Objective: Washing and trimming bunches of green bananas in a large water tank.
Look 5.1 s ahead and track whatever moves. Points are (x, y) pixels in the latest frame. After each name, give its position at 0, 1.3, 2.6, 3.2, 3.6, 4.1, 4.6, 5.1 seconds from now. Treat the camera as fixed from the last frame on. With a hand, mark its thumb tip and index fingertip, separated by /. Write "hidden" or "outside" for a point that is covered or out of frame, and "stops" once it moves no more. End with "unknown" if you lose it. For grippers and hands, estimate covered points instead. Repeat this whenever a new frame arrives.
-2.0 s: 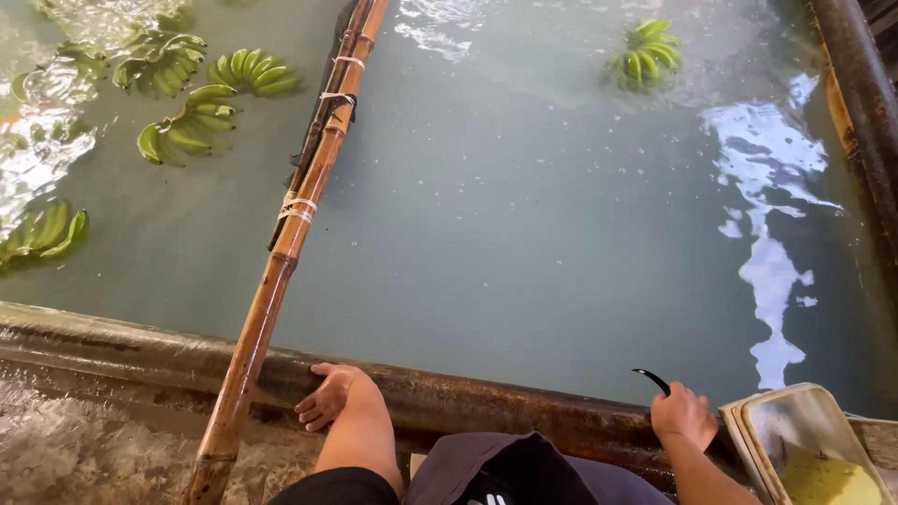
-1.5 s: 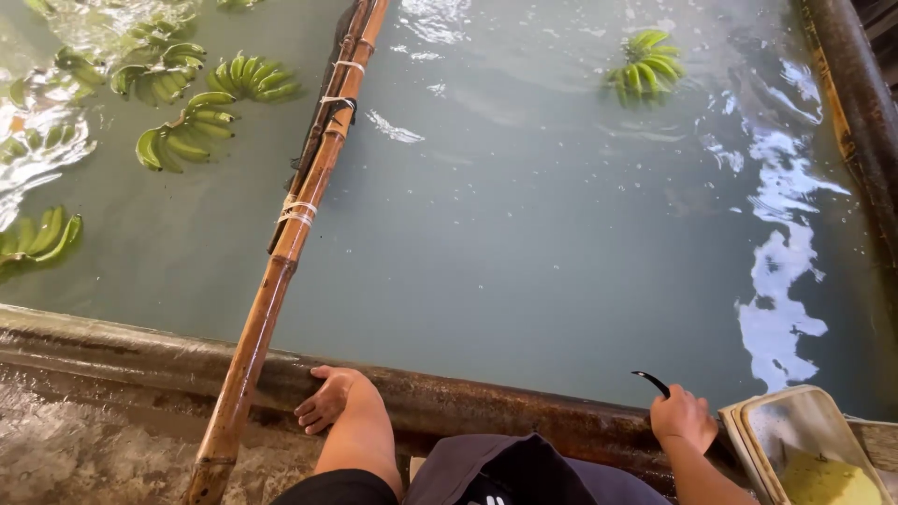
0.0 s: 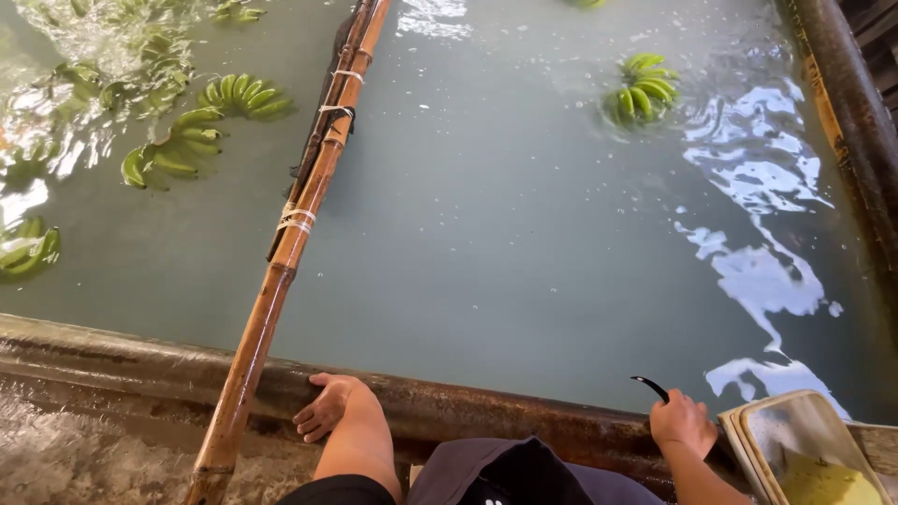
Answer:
curved black knife: (657, 389) (659, 391) (658, 391) (661, 392) (663, 402) (663, 402) (670, 408) (658, 401)
left hand: (310, 380)/(295, 423) (311, 382)/(296, 425) (310, 378)/(295, 422) (313, 379)/(298, 422) (315, 391)/(301, 438) (319, 404)/(306, 451) (318, 410)/(308, 456) (313, 411)/(301, 458)
right hand: (665, 403)/(670, 404) (668, 406)/(671, 406) (666, 404)/(671, 402) (670, 407)/(674, 407) (671, 417)/(677, 417) (678, 421)/(683, 423) stops

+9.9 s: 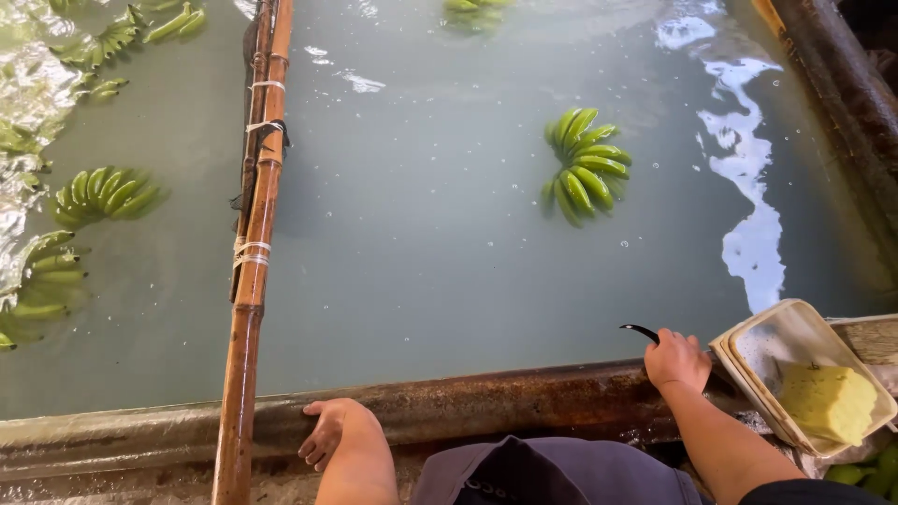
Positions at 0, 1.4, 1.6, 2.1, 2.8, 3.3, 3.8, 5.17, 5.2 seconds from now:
curved black knife: (647, 331) (646, 330) (647, 330) (645, 332) (630, 340) (625, 344) (634, 349) (641, 345) (634, 341)
bunch of green bananas: (585, 166) (585, 166) (585, 166) (585, 166) (585, 166) (563, 160) (540, 174) (494, 205) (491, 205)
left hand: (306, 413)/(306, 460) (305, 410)/(305, 457) (305, 408)/(306, 455) (305, 411)/(306, 454) (486, 257)/(482, 247) (550, 239)/(532, 251) (537, 270)/(533, 270) (458, 288)/(446, 285) (457, 289)/(445, 284)
right hand: (658, 345)/(662, 345) (657, 343)/(662, 343) (658, 342)/(663, 343) (656, 343)/(662, 341) (638, 350)/(642, 348) (635, 353)/(637, 349) (640, 358)/(643, 352) (635, 344)/(640, 343) (623, 338)/(632, 336)

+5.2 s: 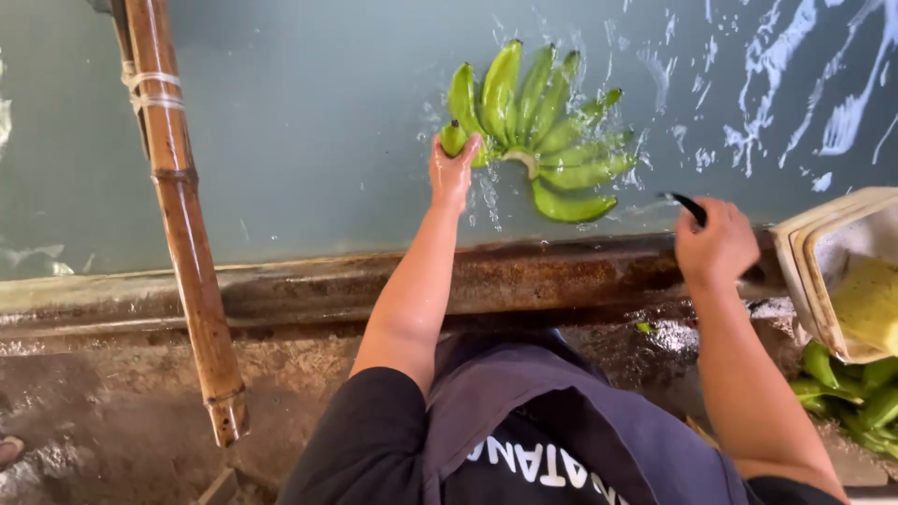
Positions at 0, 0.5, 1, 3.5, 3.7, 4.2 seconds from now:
curved black knife: (693, 209) (561, 126) (615, 132) hidden (831, 427) (709, 198)
bunch of green bananas: (537, 135) (521, 150) (516, 149) (465, 127) (435, 131) (307, 149)
left hand: (473, 133)/(458, 124) (473, 125)/(456, 114) (438, 113)/(426, 108) (410, 149)/(436, 133) (384, 167)/(410, 147) (293, 160)/(282, 163)
right hand: (680, 204)/(692, 201) (519, 125)/(533, 131) (570, 122)/(569, 125) outside (828, 367)/(819, 375) (703, 204)/(705, 191)

